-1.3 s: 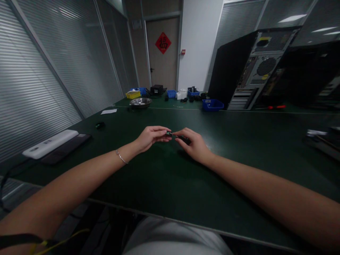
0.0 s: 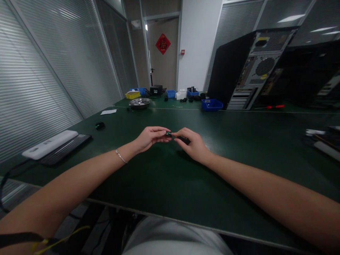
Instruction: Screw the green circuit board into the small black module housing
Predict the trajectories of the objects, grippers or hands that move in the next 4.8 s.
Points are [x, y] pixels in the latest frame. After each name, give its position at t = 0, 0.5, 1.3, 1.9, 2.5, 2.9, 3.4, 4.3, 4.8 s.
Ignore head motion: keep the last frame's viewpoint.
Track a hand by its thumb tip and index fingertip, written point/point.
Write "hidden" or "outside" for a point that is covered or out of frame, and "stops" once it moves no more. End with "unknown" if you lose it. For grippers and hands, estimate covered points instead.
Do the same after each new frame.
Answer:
small black module housing: [168, 135] [168, 134] [168, 133] [167, 132] [168, 133] [168, 134] [168, 133] [164, 140] [167, 132]
left hand: [166, 133]/[170, 131] [166, 133]/[170, 130] [167, 135]/[167, 129] [166, 133]/[172, 128] [167, 133]/[171, 131] [166, 133]/[170, 132] [165, 133]/[170, 130] [173, 149]/[178, 140] [163, 131]/[168, 129]
right hand: [177, 140]/[171, 136] [176, 140]/[172, 136] [177, 140]/[171, 135] [177, 140]/[171, 133] [177, 140]/[172, 135] [176, 141]/[171, 136] [176, 141]/[170, 137] [179, 136]/[175, 132] [174, 148]/[171, 143]

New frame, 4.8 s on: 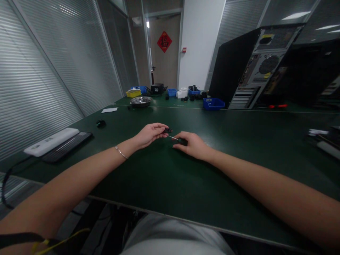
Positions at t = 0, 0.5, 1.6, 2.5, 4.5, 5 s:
small black module housing: [168, 130] [168, 131] [170, 136] [172, 135] hidden [93, 118]
small screwdriver with dark green handle: [181, 141] [180, 143] [182, 135] [184, 135] [179, 141] [179, 142]
left hand: [165, 130]/[169, 127] [165, 132]/[169, 128] [172, 138]/[173, 133] [171, 137]/[172, 132] unknown
right hand: [175, 147]/[172, 141] [175, 146]/[174, 145] [177, 139]/[175, 138] [176, 137]/[176, 134] [174, 144]/[172, 143] [175, 145]/[172, 145]

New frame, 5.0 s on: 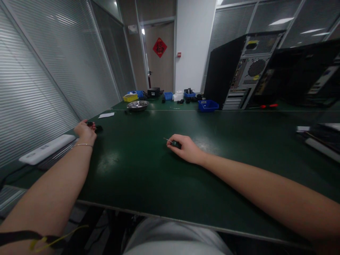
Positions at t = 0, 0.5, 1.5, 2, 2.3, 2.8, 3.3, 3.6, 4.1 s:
small black module housing: [90, 124] [122, 116] [162, 133] [165, 134] stops
small screwdriver with dark green handle: [175, 144] [176, 141] stops
left hand: [86, 125]/[88, 121] [119, 115]/[119, 113] [165, 135]/[168, 131] stops
right hand: [171, 147]/[168, 147] [170, 143]/[168, 141] [174, 140]/[168, 134] [174, 139]/[168, 135] [173, 140]/[168, 136] stops

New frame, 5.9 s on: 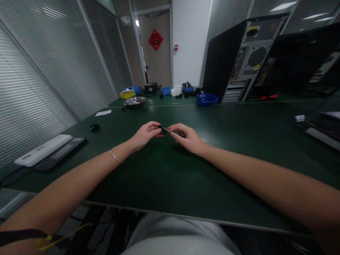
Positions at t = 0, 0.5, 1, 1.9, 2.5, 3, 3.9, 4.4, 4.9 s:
left hand: [161, 131]/[163, 127] [158, 128]/[161, 125] [160, 129]/[162, 126] [161, 132]/[166, 130] [162, 132]/[166, 130] [161, 132]/[166, 130] [162, 131]/[167, 129] [162, 134]/[163, 126] [167, 138]/[168, 128]

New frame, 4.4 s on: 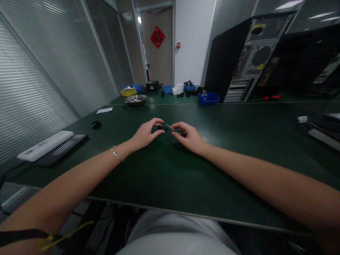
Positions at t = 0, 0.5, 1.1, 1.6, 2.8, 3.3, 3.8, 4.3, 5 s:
small black module housing: [162, 127] [165, 131] [160, 124] [163, 126] [165, 131] [162, 126] [159, 136] [163, 132] [162, 130]
small green circuit board: [166, 131] [167, 132] [160, 124] [162, 126] [166, 130] hidden hidden hidden hidden
left hand: [164, 133]/[164, 125] [168, 137]/[169, 127] [163, 130]/[164, 118] [161, 127]/[168, 122] [164, 130]/[165, 128] [162, 129]/[164, 126] [166, 139]/[172, 139] [164, 135]/[169, 130] [164, 134]/[166, 126]

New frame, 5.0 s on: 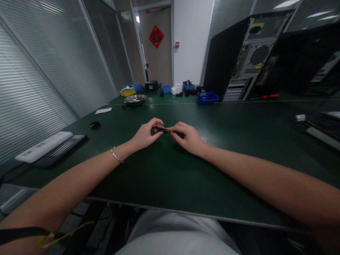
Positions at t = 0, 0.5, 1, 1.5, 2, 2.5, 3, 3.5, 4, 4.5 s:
small black module housing: [161, 130] [162, 127] [163, 131] [162, 128] [161, 128] [162, 129] [162, 129] [164, 136] [153, 127] [146, 123]
small green circuit board: hidden [162, 128] [163, 131] [162, 127] [161, 127] [162, 127] [162, 128] [167, 136] [171, 144] hidden
left hand: [164, 134]/[166, 126] [158, 127]/[160, 127] [162, 132]/[167, 126] [161, 131]/[161, 124] [164, 132]/[164, 127] [163, 131]/[163, 126] [163, 131]/[164, 126] [167, 143]/[173, 135] [155, 123]/[156, 121] [146, 121]/[150, 117]
right hand: [173, 135]/[166, 131] [173, 134]/[166, 129] [173, 134]/[166, 130] [173, 133]/[166, 128] [173, 133]/[166, 129] [172, 133]/[166, 129] [172, 134]/[166, 130] [175, 129]/[171, 126] [174, 133]/[174, 129] [172, 143]/[169, 140]

